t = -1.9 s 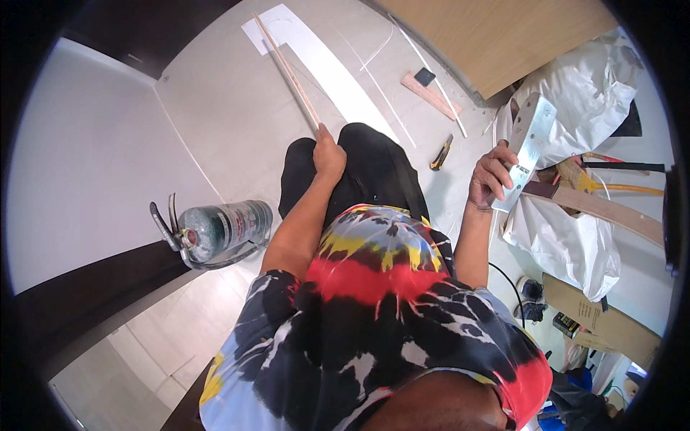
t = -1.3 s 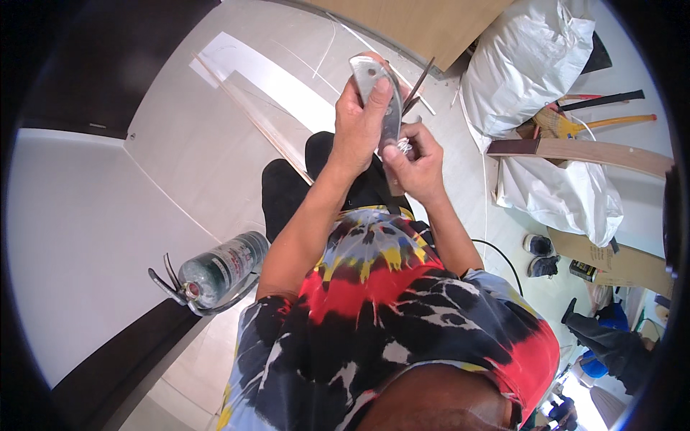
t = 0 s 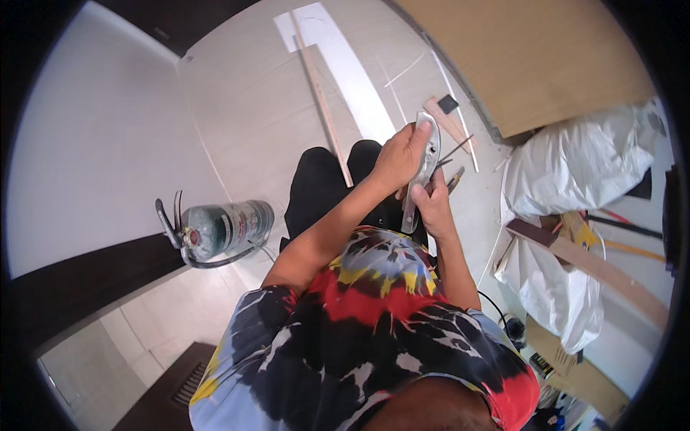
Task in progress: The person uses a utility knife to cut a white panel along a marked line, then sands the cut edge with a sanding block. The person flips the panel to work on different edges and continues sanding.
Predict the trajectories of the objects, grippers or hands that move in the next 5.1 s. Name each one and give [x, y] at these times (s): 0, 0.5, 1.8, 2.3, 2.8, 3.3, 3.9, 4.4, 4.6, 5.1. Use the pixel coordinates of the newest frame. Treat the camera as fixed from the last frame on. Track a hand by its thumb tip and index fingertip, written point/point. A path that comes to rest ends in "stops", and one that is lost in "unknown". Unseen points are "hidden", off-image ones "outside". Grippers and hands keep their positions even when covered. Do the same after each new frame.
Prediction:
metal hand plane: [425, 164] [367, 73] [304, 20] [312, 59] [302, 15] [314, 55] [297, 16] [300, 13] [303, 19] [313, 36]
white laminated plywood panel: [318, 97] [319, 83] [320, 79] [319, 85] [320, 80] [322, 90] stops
left hand: [422, 123]/[425, 134] [352, 136]/[333, 122] [349, 143]/[333, 129] [348, 141]/[331, 126] [346, 138]/[330, 123] [347, 140]/[331, 126] [350, 147]/[335, 132] [351, 146]/[335, 131] [351, 145]/[335, 130] [348, 141]/[332, 126]
right hand: [410, 187]/[413, 163] [361, 78]/[365, 85] [288, 12]/[303, 9] [305, 70]/[323, 63] [285, 8]/[300, 3] [305, 64]/[322, 59] [284, 19]/[302, 15] [286, 16]/[305, 13] [287, 9]/[303, 6] [301, 46]/[321, 43]

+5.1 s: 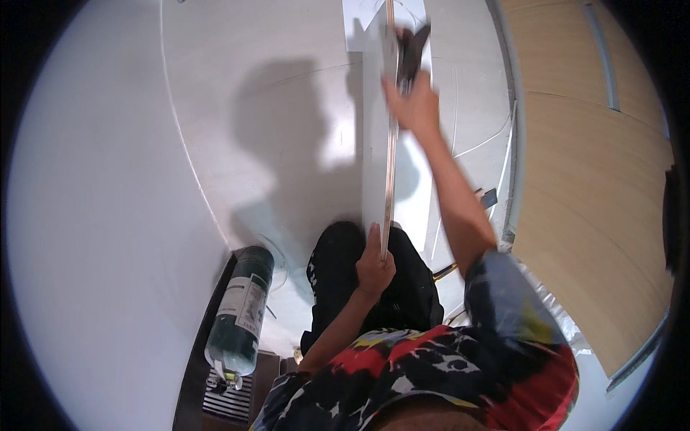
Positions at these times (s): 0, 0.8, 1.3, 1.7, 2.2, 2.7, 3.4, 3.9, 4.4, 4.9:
metal hand plane: [406, 70] [412, 178] [483, 243] [494, 248] [469, 273] [460, 280] [442, 152] [403, 2] [393, 10] [397, 151]
white laminated plywood panel: [382, 145] [379, 143] [355, 140] [371, 160] [410, 228] [410, 228] [385, 175] [386, 144] [382, 149] [377, 159]
left hand: [384, 248]/[373, 226] [389, 244]/[365, 215] [382, 43]/[373, 13] [441, 143]/[442, 116] [471, 269]/[483, 258] [469, 277]/[470, 258] [395, 208]/[373, 183] [388, 230]/[376, 207] [384, 228]/[372, 207] [383, 225]/[372, 203]
right hand: [381, 81]/[410, 83] [405, 189]/[411, 180] [486, 250]/[470, 239] [486, 265]/[484, 247] [457, 300]/[467, 289] [472, 293]/[487, 292] [430, 163]/[433, 151] outside [380, 5]/[402, 8] [378, 161]/[404, 145]

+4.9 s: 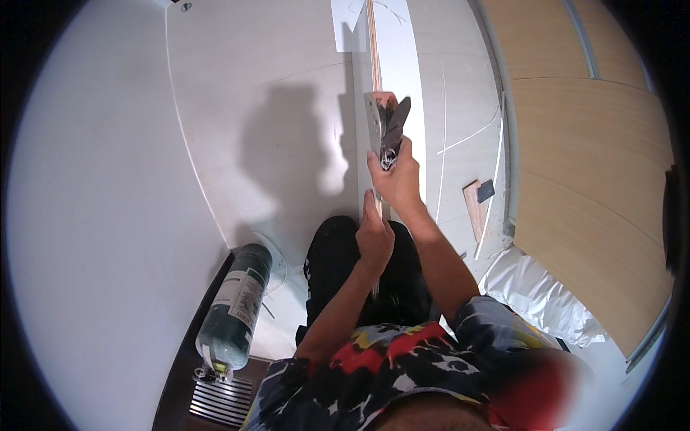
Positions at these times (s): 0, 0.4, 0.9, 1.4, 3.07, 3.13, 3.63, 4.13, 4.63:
metal hand plane: [386, 135] outside [375, 19] [381, 154] [398, 188] [406, 198] [411, 318] [446, 310] [452, 276]
white laminated plywood panel: [369, 145] [373, 133] [373, 140] [363, 140] [374, 146] [375, 147] [382, 182] stops
left hand: [378, 213]/[367, 192] [380, 216]/[368, 193] [379, 211]/[368, 190] [378, 214]/[362, 188] [386, 236]/[369, 207] [381, 239]/[364, 211] [382, 311]/[435, 280] [459, 305]/[464, 288] [429, 167]/[409, 126]
right hand: [368, 144]/[393, 130] outside [363, 29]/[388, 26] [365, 164]/[389, 152] [389, 207]/[411, 189] [391, 222]/[415, 200] [407, 332]/[433, 314] [478, 302]/[498, 296] [462, 281]/[438, 270]

